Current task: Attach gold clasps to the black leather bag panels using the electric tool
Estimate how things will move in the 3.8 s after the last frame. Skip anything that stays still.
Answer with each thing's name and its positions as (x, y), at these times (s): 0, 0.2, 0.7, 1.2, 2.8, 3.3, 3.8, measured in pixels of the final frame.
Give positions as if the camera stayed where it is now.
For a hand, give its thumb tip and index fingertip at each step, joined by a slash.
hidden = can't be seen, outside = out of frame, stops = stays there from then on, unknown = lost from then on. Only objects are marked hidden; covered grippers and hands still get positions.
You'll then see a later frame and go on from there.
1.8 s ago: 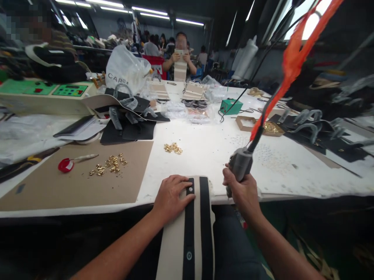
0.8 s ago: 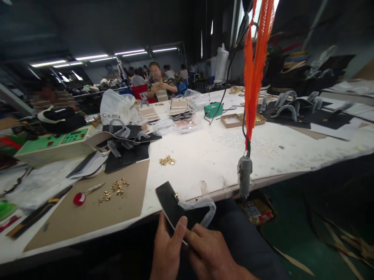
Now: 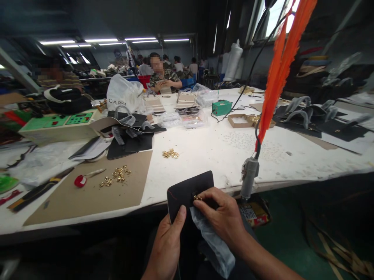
black and beige bag panel with handle: (192, 222) (195, 219) (193, 228) (198, 226) (199, 189) outside hidden
left hand: (185, 206)/(190, 198) (189, 204)/(193, 197) (186, 201)/(193, 199) (180, 198)/(188, 194) unknown
right hand: (196, 202)/(198, 204) (199, 200)/(194, 199) (194, 201)/(190, 202) (208, 184)/(209, 178) (216, 217)/(218, 199) outside (274, 166)/(270, 175)

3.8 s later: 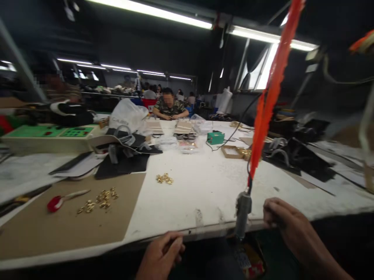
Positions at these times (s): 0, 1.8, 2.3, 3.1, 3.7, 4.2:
black and beige bag panel with handle: (117, 142) (111, 142) (112, 255) (112, 274) (134, 275) (170, 273)
gold clasp: hidden hidden hidden hidden (148, 255) (178, 260)
left hand: (184, 239)/(185, 242) (125, 212)/(142, 203) (106, 256)/(120, 243) (106, 264)/(119, 258) outside/(142, 270) outside/(172, 277)
right hand: (266, 203)/(264, 212) (137, 161)/(136, 160) unknown

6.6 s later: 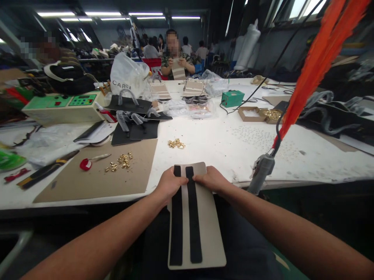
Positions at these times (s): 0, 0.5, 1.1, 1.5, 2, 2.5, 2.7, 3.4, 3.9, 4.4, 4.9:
grey electric screwdriver: (261, 173) (261, 173) (261, 173) (261, 173) (261, 173) (261, 173) (261, 173) (261, 173) (261, 173) (279, 171) (205, 145)
black and beige bag panel with handle: (194, 218) (192, 212) (195, 196) (194, 192) (194, 199) (192, 213) (190, 216) (191, 218) (193, 217) stops
left hand: (188, 180)/(187, 173) (187, 176)/(187, 164) (188, 176)/(189, 171) (187, 177)/(189, 171) (188, 177)/(190, 171) stops
right hand: (195, 178)/(196, 179) (193, 175)/(196, 174) (239, 145)/(239, 144) (245, 141)/(249, 140) (242, 144)/(245, 144) (201, 166)/(201, 169) (189, 176)/(188, 180) (191, 177)/(192, 179) (228, 175)/(231, 172) (264, 169)/(270, 176) (190, 151)/(197, 149)

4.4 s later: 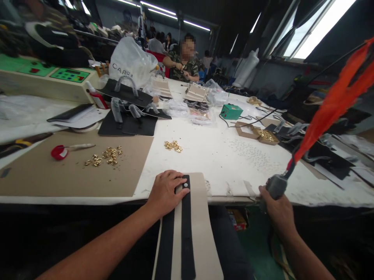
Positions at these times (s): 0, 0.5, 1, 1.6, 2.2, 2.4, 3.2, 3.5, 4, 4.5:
grey electric screwdriver: (273, 191) (221, 156) (212, 159) (210, 157) (206, 158) (220, 156) (270, 192) stops
black and beige bag panel with handle: (186, 232) (188, 232) (186, 230) (185, 229) (183, 229) (183, 230) (185, 228) (184, 227) (184, 231) (170, 215)
left hand: (186, 189)/(187, 181) (188, 190)/(188, 181) (188, 190)/(188, 181) (188, 189)/(188, 182) (188, 188)/(189, 180) (187, 188)/(188, 180) (187, 190)/(188, 183) (186, 195)/(189, 185) (146, 213)/(173, 199) (154, 203)/(163, 200)
right hand: (260, 186)/(263, 193) (200, 159)/(205, 158) (188, 162)/(194, 165) (183, 164)/(191, 168) (181, 167)/(188, 169) (196, 164)/(199, 165) (229, 230)/(235, 213) (204, 243)/(196, 235) (201, 207)/(194, 204) (179, 157)/(180, 154)

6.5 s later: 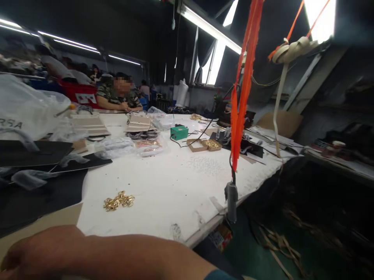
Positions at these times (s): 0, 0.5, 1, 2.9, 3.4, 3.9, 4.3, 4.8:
gold clasp: hidden hidden (206, 266) outside outside hidden hidden hidden

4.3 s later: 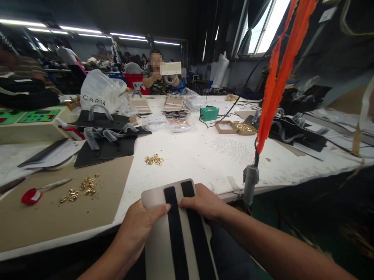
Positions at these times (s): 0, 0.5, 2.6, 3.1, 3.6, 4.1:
black and beige bag panel with handle: (177, 237) (177, 237) hidden (181, 243) (182, 247) (185, 244)
flat silver screw: hidden (176, 263) hidden (184, 259) stops
left hand: (172, 204)/(169, 196) (172, 197)/(171, 192) unknown
right hand: (182, 205)/(178, 203) (179, 197)/(180, 197) unknown

